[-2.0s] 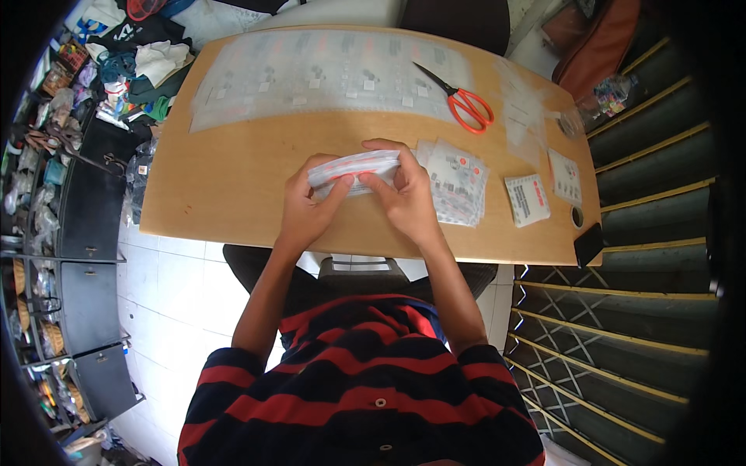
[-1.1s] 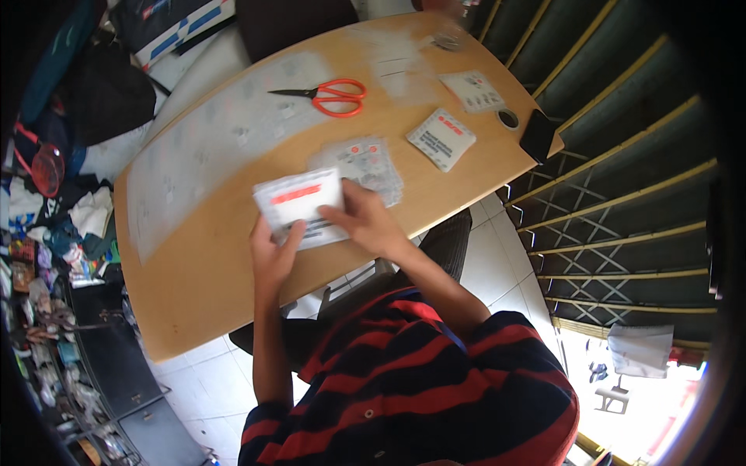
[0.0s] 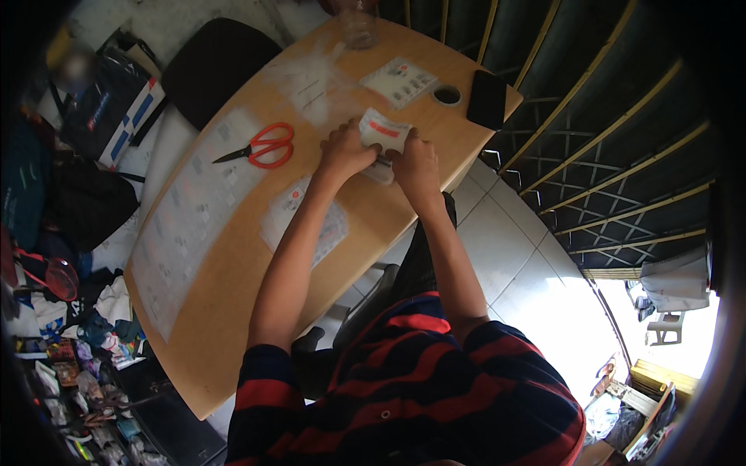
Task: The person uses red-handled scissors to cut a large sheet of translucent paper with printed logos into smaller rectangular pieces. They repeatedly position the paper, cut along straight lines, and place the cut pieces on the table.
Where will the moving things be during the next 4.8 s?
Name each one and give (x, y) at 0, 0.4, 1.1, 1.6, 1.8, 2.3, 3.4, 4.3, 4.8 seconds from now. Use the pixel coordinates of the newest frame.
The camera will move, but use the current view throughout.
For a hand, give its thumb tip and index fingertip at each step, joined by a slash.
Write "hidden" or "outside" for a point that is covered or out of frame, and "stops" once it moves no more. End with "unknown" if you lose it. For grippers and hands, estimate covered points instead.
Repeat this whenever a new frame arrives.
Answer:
stack of cut paper pieces with small icons: (310, 221) (310, 221) (311, 223) (312, 242) (309, 246) (310, 243) (263, 264) (254, 253) (254, 252)
left hand: (376, 149)/(357, 126) (379, 152)/(352, 133) (320, 258)/(297, 194) (333, 277)/(293, 230) (333, 276)/(290, 232) (334, 275)/(287, 231) (258, 266)/(230, 256) (259, 262)/(252, 256) (260, 261)/(254, 253)
right hand: (390, 154)/(410, 137) (392, 155)/(425, 127) (333, 213)/(348, 189) (309, 225)/(328, 198) (302, 230)/(321, 203) (304, 219)/(323, 197) (272, 243)/(268, 224) (264, 247)/(258, 228) (269, 247)/(263, 234)

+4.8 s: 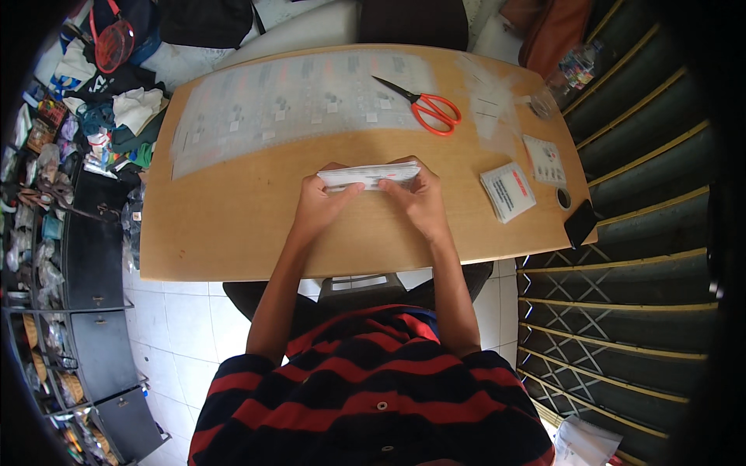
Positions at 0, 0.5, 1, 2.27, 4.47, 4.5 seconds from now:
stack of cut paper pieces with small icons: (368, 177) (365, 178) (360, 181) (553, 190) (549, 161) (549, 161)
left hand: (359, 188)/(356, 177) (354, 183)/(352, 179) (347, 190)/(345, 183) (492, 116)/(493, 104) (339, 25)/outside (339, 25)/outside
right hand: (381, 184)/(384, 170) (379, 189)/(382, 174) (380, 191)/(383, 176) (564, 201)/(563, 197) (430, 123)/(436, 113) (431, 125)/(438, 115)

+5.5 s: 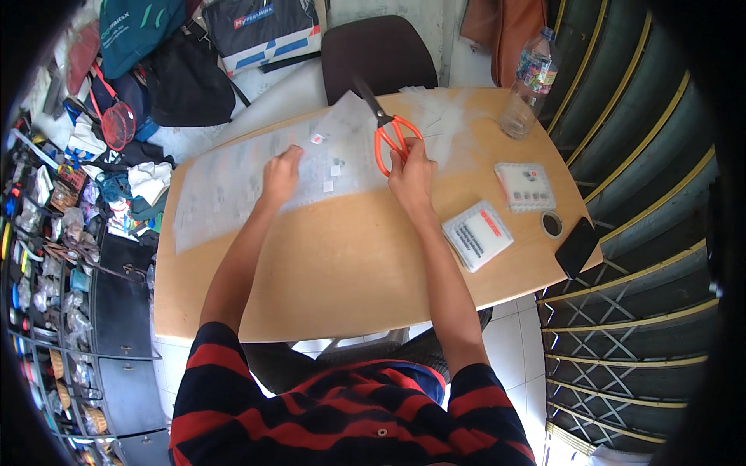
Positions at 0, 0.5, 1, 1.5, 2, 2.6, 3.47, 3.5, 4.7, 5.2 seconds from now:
red-handled scissors: (386, 123) (395, 161) (377, 216) (457, 269) (450, 267) (435, 279) (427, 374) (424, 376) (411, 376) (406, 361)
large translucent printed sheet: (280, 172) (188, 148) (241, 258) (287, 278) (285, 277) (277, 287) (285, 285) stops
left hand: (299, 155)/(298, 151) (97, 161)/(97, 151) (197, 198)/(201, 196) (327, 209)/(326, 210) (327, 211)/(324, 214) (342, 226)/(339, 214) (382, 217)/(375, 212) stops
right hand: (392, 154)/(404, 146) (361, 176)/(374, 179) (323, 253)/(342, 231) (420, 286)/(430, 281) (416, 286)/(428, 277) (405, 292)/(419, 293) (414, 387)/(422, 384) (411, 390)/(420, 387) (393, 383)/(404, 395) (387, 373)/(404, 384)

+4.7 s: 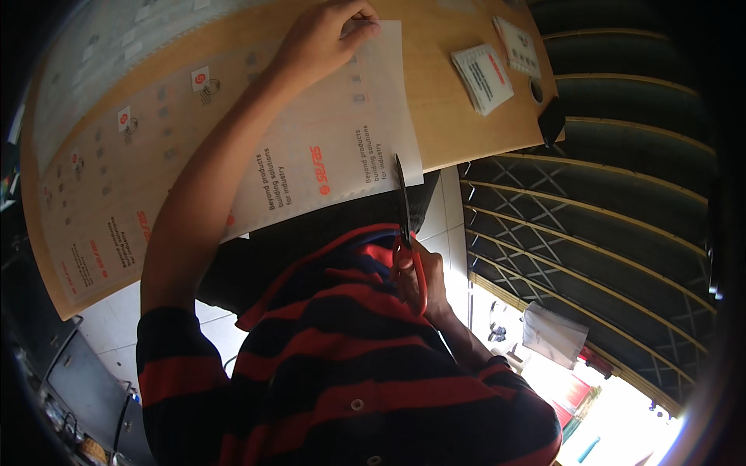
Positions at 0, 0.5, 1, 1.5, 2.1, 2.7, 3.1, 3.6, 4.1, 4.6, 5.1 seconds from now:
red-handled scissors: (407, 239) (406, 222) (405, 219) (402, 206) (405, 194) (410, 184) (410, 183) (412, 176) (413, 168) (412, 161) (415, 147)
right hand: (394, 253)/(399, 263) (404, 245)/(401, 251) (399, 234)/(399, 251) (395, 214)/(395, 239) (411, 201)/(401, 237) (418, 185)/(404, 231) (420, 183)/(408, 237) (424, 175)/(407, 229) (419, 165)/(409, 219) (418, 159)/(408, 213) (429, 144)/(415, 205)

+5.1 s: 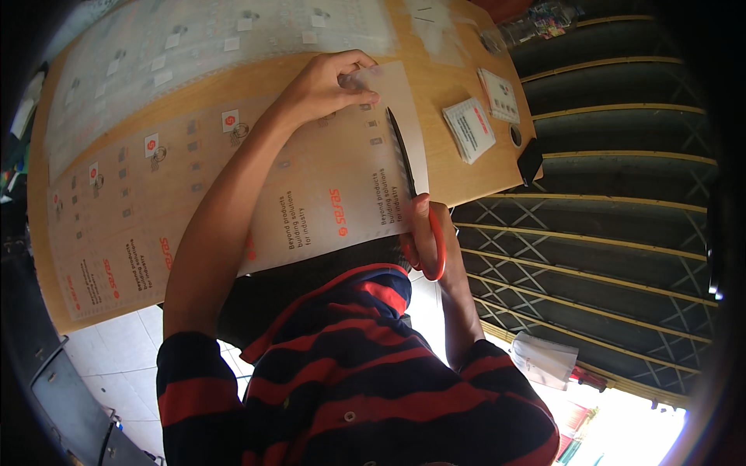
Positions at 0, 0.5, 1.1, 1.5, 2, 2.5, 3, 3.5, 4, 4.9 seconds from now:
red-handled scissors: (414, 195) (414, 182) (413, 175) (411, 166) (411, 151) (407, 144) (421, 126) (408, 140) (506, 25) (463, 41)
large translucent printed sheet: (233, 178) (232, 181) (232, 181) (233, 182) (233, 183) (234, 185) (228, 184) (209, 193) (203, 197) (213, 198)
narrow translucent paper offcut strip: hidden hidden hidden hidden hidden (390, 88) (395, 124) (398, 156) (467, 32) hidden
left hand: (374, 98)/(375, 79) (376, 98)/(379, 74) (377, 99)/(381, 65) (373, 101)/(381, 50) (376, 102)/(380, 46) (373, 103)/(377, 42) (369, 92)/(371, 45) (325, 36)/(342, 45) (328, 44)/(340, 55) (328, 39)/(347, 61)
right hand: (427, 192)/(412, 244) (422, 180)/(415, 232) (418, 171)/(411, 220) (415, 163)/(411, 211) (416, 147)/(410, 191) (408, 137)/(409, 187) (413, 125)/(416, 169) (411, 153)/(418, 139) (490, 29)/(513, 19) (449, 51)/(466, 54)

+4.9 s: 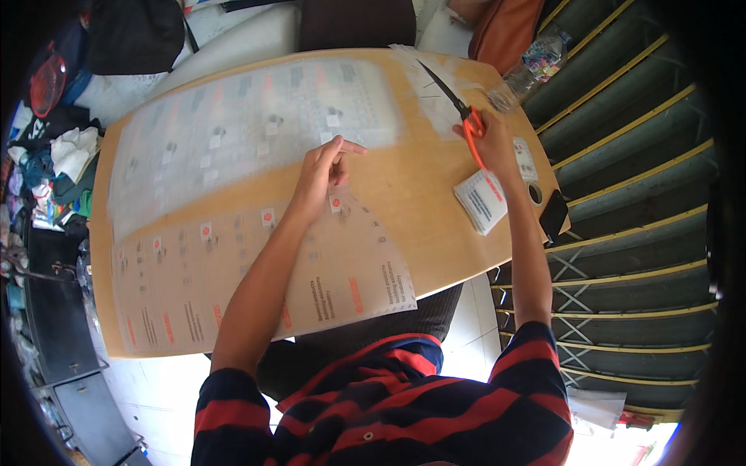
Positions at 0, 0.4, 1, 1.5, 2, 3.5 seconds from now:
red-handled scissors: (466, 114) (394, 209) (461, 282) (406, 363) (393, 346) (384, 327)
large translucent printed sheet: (259, 276) (261, 270) (275, 260) (276, 264) stops
left hand: (342, 142)/(363, 158) (356, 150)/(362, 155) (332, 178)/(324, 171) stops
right hand: (454, 129)/(472, 126) (385, 234)/(399, 231) (451, 300)/(444, 300) (410, 379)/(405, 382) (390, 366)/(394, 369) (389, 344)/(388, 355)

